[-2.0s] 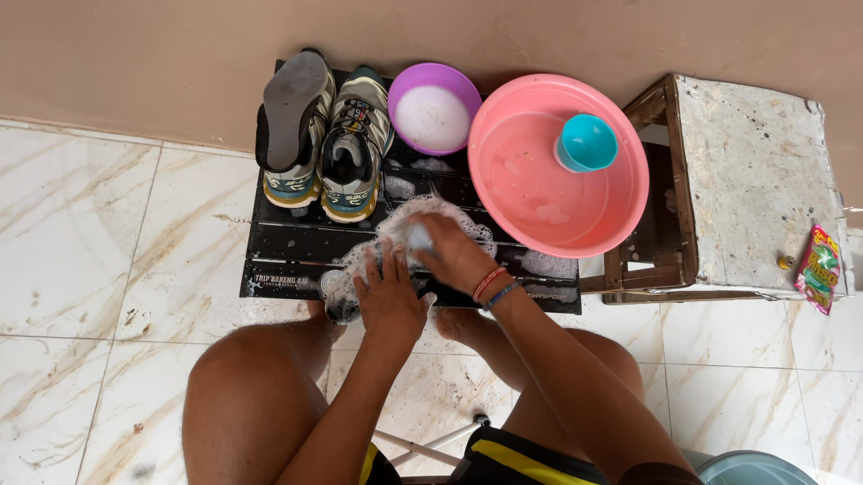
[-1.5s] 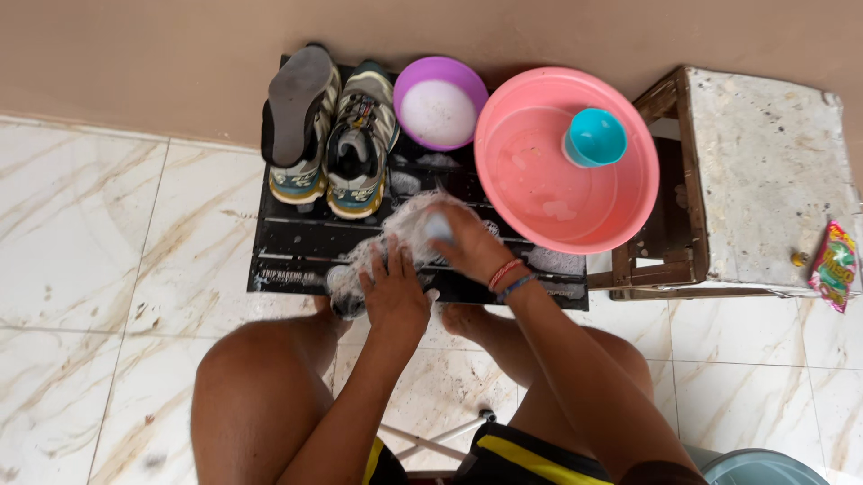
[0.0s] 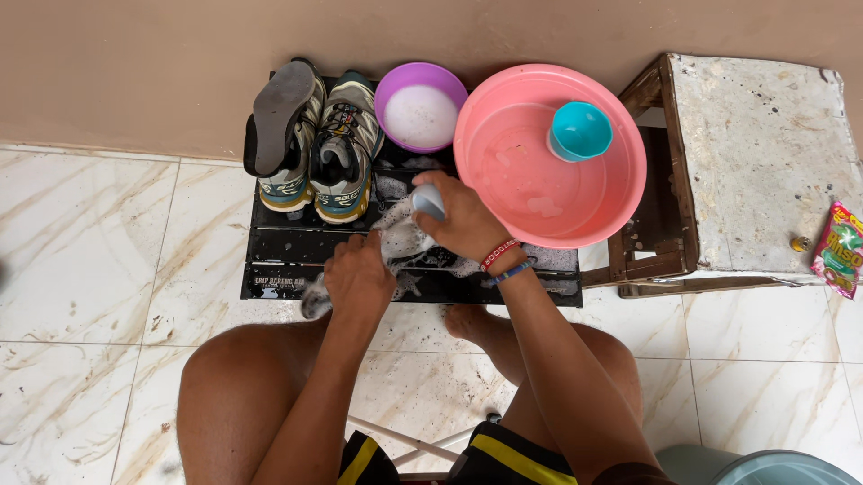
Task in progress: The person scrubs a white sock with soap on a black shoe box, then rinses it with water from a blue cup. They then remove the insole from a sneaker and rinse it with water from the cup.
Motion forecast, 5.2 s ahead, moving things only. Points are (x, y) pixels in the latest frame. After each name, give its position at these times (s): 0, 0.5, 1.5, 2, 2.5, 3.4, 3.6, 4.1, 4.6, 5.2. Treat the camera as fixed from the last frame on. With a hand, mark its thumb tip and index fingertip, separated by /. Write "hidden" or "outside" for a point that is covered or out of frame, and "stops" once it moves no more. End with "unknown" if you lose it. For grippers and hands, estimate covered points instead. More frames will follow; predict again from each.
soapy grey insole: (378, 253) (366, 255) (363, 251) (365, 249) (360, 253) (371, 249) (366, 250) (370, 247) (379, 256) (369, 255)
pale blue scrub brush: (427, 202) (408, 226) (390, 248) (414, 214) (377, 231) (428, 213) (394, 251) (435, 216) (429, 193) (409, 225)
left hand: (378, 264)/(376, 233) (391, 262)/(375, 233) (389, 262)/(377, 233) (382, 257)/(372, 238) (383, 264)/(377, 245) (383, 258)/(375, 242) (386, 262)/(378, 244) (387, 260)/(375, 242) (392, 272)/(368, 226) (396, 272)/(390, 258)
right hand: (417, 212)/(417, 177) (403, 242)/(406, 211) (387, 263)/(383, 233) (407, 223)/(409, 192) (367, 241)/(369, 207) (421, 227)/(431, 196) (389, 263)/(388, 231) (429, 225)/(440, 197) (415, 201)/(435, 168) (400, 236)/(403, 200)

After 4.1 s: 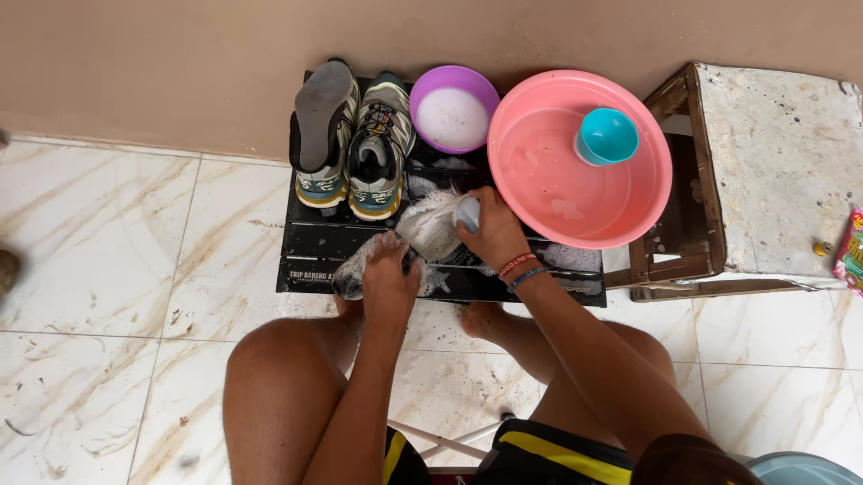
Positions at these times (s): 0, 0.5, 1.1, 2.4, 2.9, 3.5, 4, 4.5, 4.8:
soapy grey insole: (402, 244) (410, 253) (400, 252) (392, 255) (403, 252) (414, 275) (409, 265) (416, 259) (415, 260)
pale blue scrub brush: (467, 214) (470, 191) (446, 221) (410, 239) (452, 196) (444, 221) (430, 234) (466, 213) (455, 227)
left hand: (418, 257)/(406, 239) (422, 268)/(400, 223) (427, 269)/(420, 255) (416, 288)/(416, 266) (417, 272)/(413, 260) (401, 245)/(407, 238) (408, 257)/(404, 243) (409, 279)/(404, 261) (409, 277)/(403, 259)
right hand: (460, 223)/(472, 195) (456, 198)/(475, 167) (438, 232)/(441, 198) (408, 255)/(405, 217) (437, 199)/(453, 166) (432, 229)/(442, 197) (422, 247)/(426, 213) (461, 225)/(468, 198) (449, 239)/(453, 211)

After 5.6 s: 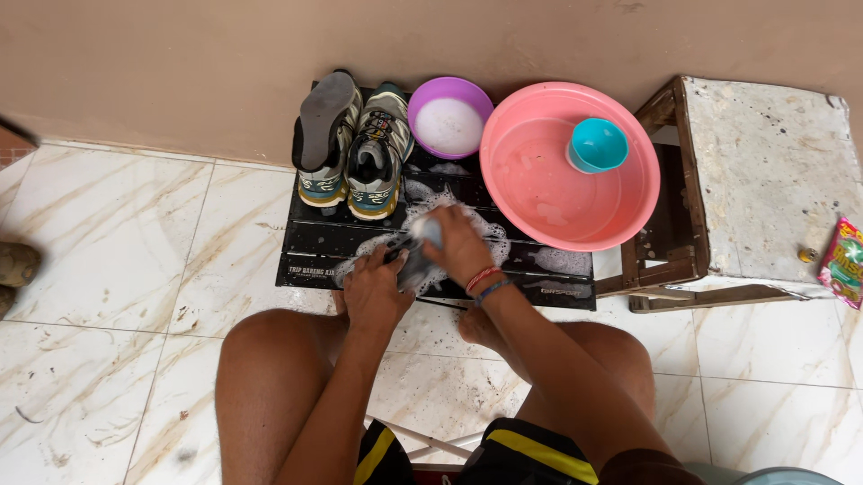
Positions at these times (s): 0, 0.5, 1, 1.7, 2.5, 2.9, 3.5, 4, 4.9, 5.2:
soapy grey insole: (406, 263) (407, 260) (407, 230) (413, 245) (447, 244) (437, 244) (446, 244) (441, 241) (426, 247) (409, 246)
pale blue scrub brush: (429, 230) (452, 220) (468, 237) (445, 230) (401, 247) (415, 240) (406, 252) (425, 242) (444, 245) (426, 244)
left hand: (410, 290)/(404, 252) (395, 275)/(395, 254) (356, 243)/(349, 223) (376, 256)/(371, 237) (394, 262)/(387, 228) (392, 264)/(383, 233) (390, 262)/(381, 235) (392, 262)/(382, 235) (386, 257)/(383, 242) (362, 254)/(360, 240)
right hand: (427, 245)/(430, 219) (439, 228)/(448, 201) (457, 236)/(467, 209) (434, 244)/(435, 210) (409, 261)/(404, 237) (419, 252)/(416, 231) (410, 268)/(405, 246) (426, 259)/(421, 236) (439, 262)/(437, 234) (420, 261)/(420, 238)

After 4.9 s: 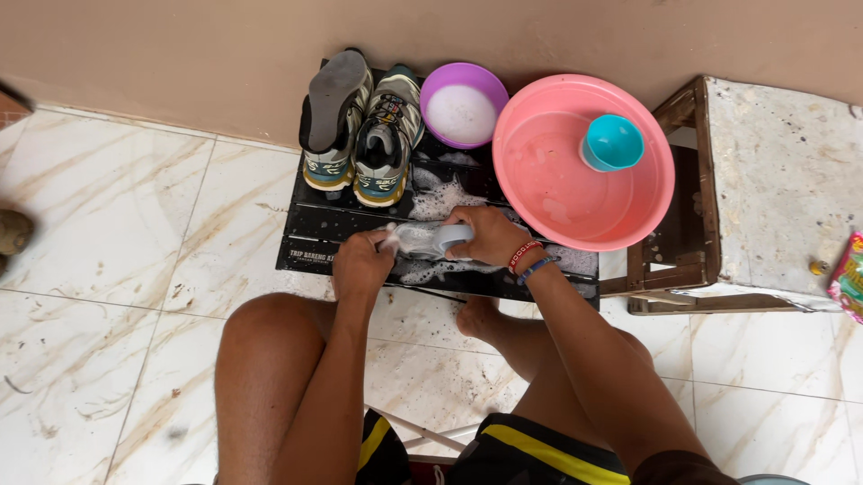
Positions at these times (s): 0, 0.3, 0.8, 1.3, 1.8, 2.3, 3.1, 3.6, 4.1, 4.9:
soapy grey insole: (431, 238) (414, 236) (426, 239) stops
pale blue scrub brush: (452, 237) (433, 235) (458, 228) (463, 222) (439, 231) (451, 241) (444, 233) (442, 244) (464, 234) (458, 238)
left hand: (390, 247)/(388, 231) (366, 242)/(365, 228) (420, 254)/(420, 216) (420, 254)/(419, 219) (411, 255)/(412, 217) (429, 263)/(416, 224) (425, 265)/(411, 227) stops
right hand: (445, 254)/(445, 226) (426, 253)/(428, 229) (446, 227)/(456, 232) (452, 222)/(462, 216) (428, 230)/(436, 234) (441, 228)/(450, 240) (430, 232)/(440, 236) (430, 247)/(442, 248) (453, 235)/(465, 234) (445, 241)/(456, 243)

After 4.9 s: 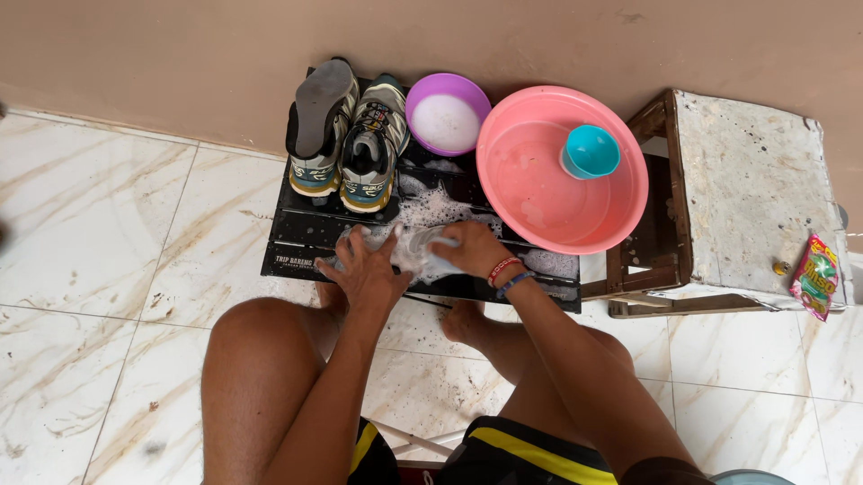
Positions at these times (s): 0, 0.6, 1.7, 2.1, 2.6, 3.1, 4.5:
soapy grey insole: (410, 248) (411, 248) (408, 249) (408, 248) (403, 249) (408, 250) (371, 195)
pale blue scrub brush: (444, 244) (435, 227) (442, 228) (444, 227) (414, 240) (425, 249) (441, 225)
left hand: (407, 272)/(396, 233) (411, 275)/(396, 239) (411, 275)/(395, 237) (410, 275)/(395, 236) (408, 273)/(394, 236) (407, 276)/(392, 236) (331, 131)/(337, 111)
right hand: (431, 246)/(442, 249) (422, 228)/(435, 228) (428, 229)/(445, 232) (432, 225)/(447, 227) (405, 243)/(415, 244) (415, 256)/(425, 253) (440, 232)/(437, 224)

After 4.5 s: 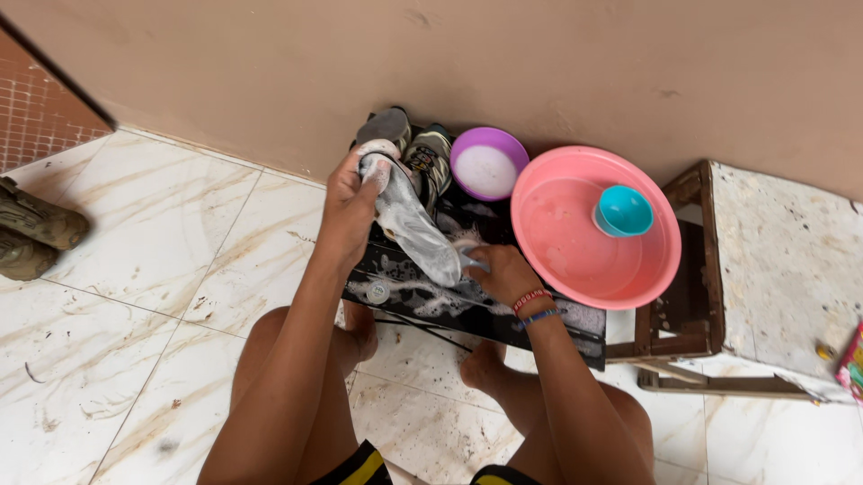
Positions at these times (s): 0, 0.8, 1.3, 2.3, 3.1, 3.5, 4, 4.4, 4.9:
soapy grey insole: (411, 222) (409, 188) (412, 188) (435, 224) (435, 233) (446, 260) (457, 279) (451, 293) (453, 293)
pale blue scrub brush: (471, 259) (462, 242) stops
blue plastic cup: (623, 212) (623, 212) (623, 210) (588, 217) (559, 208) (525, 175) (496, 174) (487, 175) (485, 175)
left hand: (386, 164)/(393, 148) (377, 151)/(387, 136) (374, 159)/(394, 142) (429, 197)/(437, 173) (429, 200)/(431, 173) (448, 216)/(453, 196) (460, 212)/(473, 197) (457, 231)/(473, 216) (462, 230)/(472, 222)
right hand: (469, 269)/(467, 261) (528, 226)/(520, 213) (645, 213)/(664, 218) (613, 234)/(619, 210) (587, 227)/(586, 214) (553, 203)/(556, 174) (533, 202)/(540, 163) (524, 201)/(530, 163) (522, 199)/(528, 163)

